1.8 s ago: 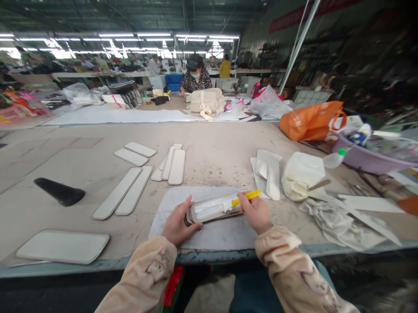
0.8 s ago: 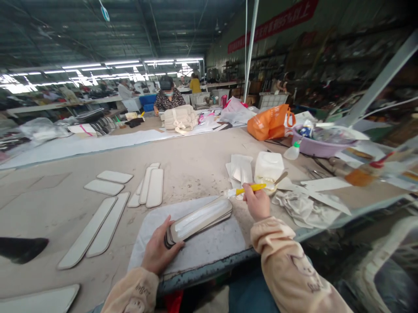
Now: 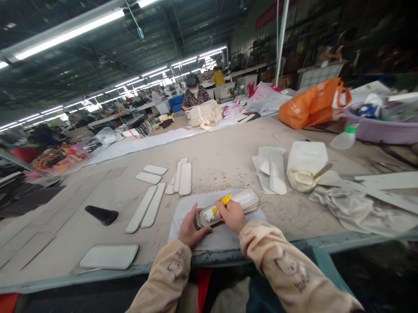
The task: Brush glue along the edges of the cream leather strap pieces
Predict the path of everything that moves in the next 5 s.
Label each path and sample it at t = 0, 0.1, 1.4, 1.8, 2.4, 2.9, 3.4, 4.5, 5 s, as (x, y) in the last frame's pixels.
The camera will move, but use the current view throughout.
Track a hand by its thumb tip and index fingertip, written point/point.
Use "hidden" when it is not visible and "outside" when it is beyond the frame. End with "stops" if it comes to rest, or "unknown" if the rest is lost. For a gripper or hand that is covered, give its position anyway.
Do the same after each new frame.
yellow-handled glue brush: (219, 205) (224, 203) (344, 167) (343, 169) (341, 165) (335, 165) (269, 176) (252, 185) (252, 186)
thin cream lining strip: hidden hidden hidden hidden (280, 171) (261, 156) (226, 191) (226, 207) (224, 208)
left hand: (208, 228)/(197, 203) (208, 227)/(197, 203) (286, 191)/(284, 188) (284, 188)/(283, 187) (280, 185)/(280, 188) (245, 159)/(239, 159) (195, 196)/(193, 195) (199, 215)/(199, 219) (205, 227)/(199, 209)
right hand: (218, 200)/(218, 212) (223, 197)/(224, 211) (363, 171)/(357, 169) (353, 170)/(349, 168) (361, 169)/(352, 167) (325, 169)/(328, 161) (258, 178)/(265, 173) (247, 193)/(247, 186) (247, 193)/(247, 186)

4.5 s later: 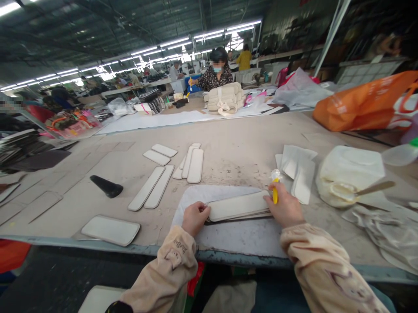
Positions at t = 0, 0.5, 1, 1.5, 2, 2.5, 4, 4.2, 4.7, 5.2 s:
yellow-handled glue brush: (275, 187) (275, 188) (274, 188) (276, 188) (285, 186) (279, 187) (279, 189) (284, 188) (279, 186) (287, 190)
dark-edged cream leather strap piece: (239, 211) (239, 211) (239, 211) (239, 211) (239, 211) (239, 211) (239, 211) (239, 211) (238, 199) (250, 182)
thin cream lining strip: (239, 206) (238, 207) (238, 206) (237, 205) (239, 205) (238, 205) (239, 206) (240, 206) (240, 200) (251, 182)
left hand: (208, 208)/(207, 212) (213, 223)/(208, 202) (211, 216)/(208, 204) (212, 215)/(208, 204) (212, 215)/(208, 203) (208, 215)/(206, 205) (210, 210)/(207, 204) (211, 209)/(205, 203) (217, 196)/(209, 190) (237, 140)/(224, 134)
right hand: (268, 195)/(269, 187) (267, 195)/(268, 187) (267, 196)/(269, 188) (269, 197)/(270, 188) (277, 193)/(278, 186) (272, 196)/(275, 188) (272, 198)/(273, 189) (275, 196)/(278, 188) (265, 199)/(272, 186) (271, 201)/(283, 191)

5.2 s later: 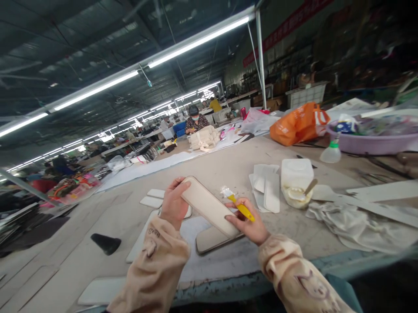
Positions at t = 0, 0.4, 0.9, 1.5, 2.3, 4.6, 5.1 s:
yellow-handled glue brush: (238, 205) (241, 205) (240, 207) (236, 209) (228, 215) (230, 219) (230, 219)
dark-edged cream leather strap piece: (209, 206) (212, 210) (209, 210) (203, 212) (198, 222) (111, 292) (111, 292)
thin cream lining strip: (209, 206) (212, 210) (209, 210) (203, 212) (198, 222) (111, 292) (111, 292)
left hand: (190, 182)/(185, 179) (205, 195)/(202, 194) (201, 199)/(198, 196) (191, 200)/(189, 198) (186, 212)/(183, 210) (186, 284)/(188, 273) (207, 271)/(194, 236)
right hand: (229, 217)/(237, 207) (230, 216)/(239, 207) (228, 217)/(237, 208) (227, 218)/(234, 209) (219, 226)/(225, 216) (227, 221)/(229, 218) unknown

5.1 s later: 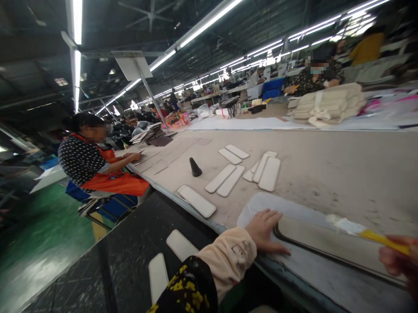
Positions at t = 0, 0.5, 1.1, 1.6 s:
yellow-handled glue brush: (390, 246) (390, 246) (324, 228) (401, 251)
left hand: (291, 257)/(284, 214) (294, 253)/(288, 213) (288, 237)/(286, 206) (288, 235)/(285, 204)

